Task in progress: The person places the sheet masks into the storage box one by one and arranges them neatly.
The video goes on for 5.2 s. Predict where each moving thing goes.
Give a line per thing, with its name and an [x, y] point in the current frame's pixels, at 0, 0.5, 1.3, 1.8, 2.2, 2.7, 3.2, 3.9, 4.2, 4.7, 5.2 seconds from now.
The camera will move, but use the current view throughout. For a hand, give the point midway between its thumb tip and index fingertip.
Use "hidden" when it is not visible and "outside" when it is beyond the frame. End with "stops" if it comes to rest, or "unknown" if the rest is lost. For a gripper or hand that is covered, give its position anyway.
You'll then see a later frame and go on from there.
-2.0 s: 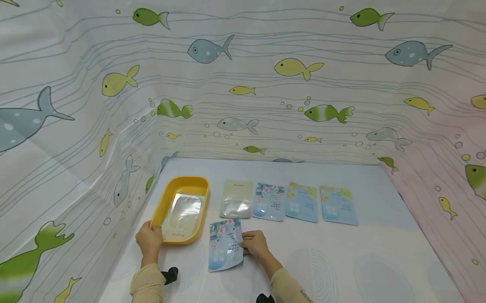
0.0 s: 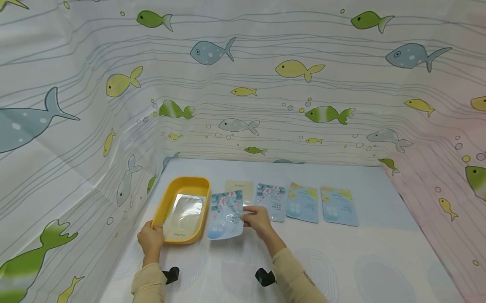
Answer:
blue sheet mask packet with pink flowers: [226, 215] [218, 212] [204, 211] [195, 210] [189, 209] [186, 211] [186, 214] stops
right hand: [237, 215] [229, 210] [212, 209] [202, 208] [197, 206] [193, 209] [192, 211] [189, 218] [192, 218] [206, 216] [226, 213]

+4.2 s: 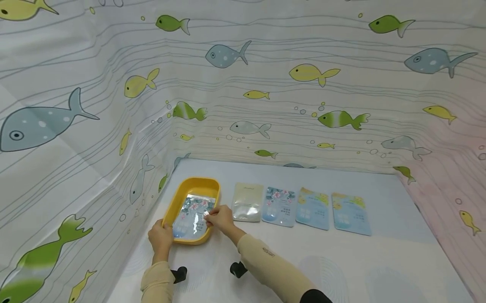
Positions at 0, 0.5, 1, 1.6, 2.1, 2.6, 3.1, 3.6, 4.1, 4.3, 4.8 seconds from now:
right hand: [201, 218] [216, 218] [235, 215] [249, 214] [263, 211] [277, 209] [292, 208] [309, 206] [325, 208] [334, 209] [356, 212]

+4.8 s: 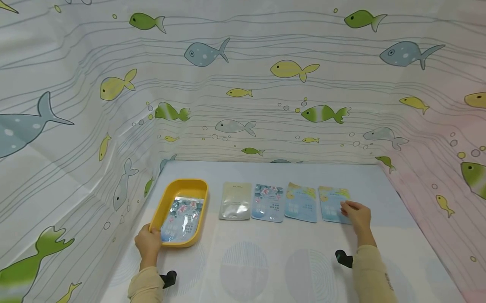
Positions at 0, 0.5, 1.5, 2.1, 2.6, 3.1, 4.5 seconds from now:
blue and yellow sheet mask packet: [336, 205] [336, 205] [337, 205] [339, 205] [340, 206] [342, 204] [326, 201]
right hand: [341, 203] [353, 205] [348, 211] [352, 212] [352, 216] [355, 214] [337, 210]

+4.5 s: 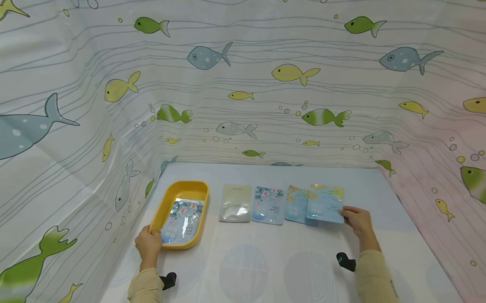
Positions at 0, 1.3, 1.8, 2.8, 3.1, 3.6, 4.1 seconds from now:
blue and yellow sheet mask packet: [326, 204] [293, 203] [279, 205] [261, 208] [256, 207] [244, 205] [234, 205]
right hand: [337, 212] [304, 206] [289, 208] [271, 210] [265, 209] [255, 206] [243, 207]

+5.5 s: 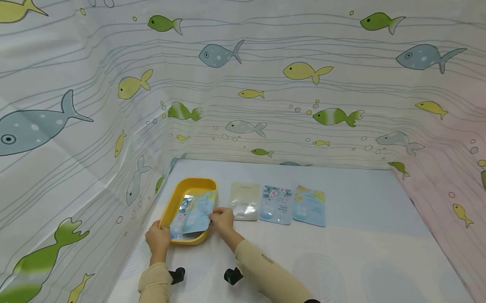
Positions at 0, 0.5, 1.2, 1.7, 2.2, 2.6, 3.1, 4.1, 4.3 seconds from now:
blue and yellow sheet mask packet: [200, 212] [197, 214] [194, 216] [190, 217] stops
right hand: [205, 215] [200, 217] [199, 217] [200, 219] [201, 217] [211, 214] [231, 207] [268, 203] [274, 202]

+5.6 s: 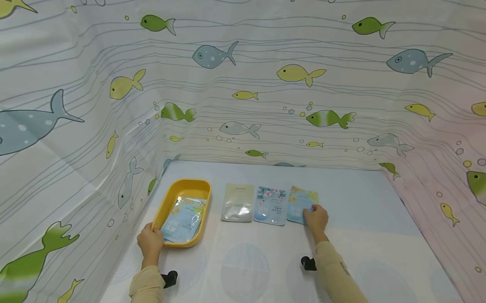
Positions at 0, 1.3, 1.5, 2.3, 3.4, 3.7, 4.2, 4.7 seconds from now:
blue and yellow sheet mask packet: [303, 205] [304, 207] [304, 206] [306, 209] [288, 199] [280, 200] [268, 200] [256, 201]
right hand: [306, 210] [313, 215] [315, 215] [317, 217] [299, 206] [291, 206] [278, 205] [266, 205]

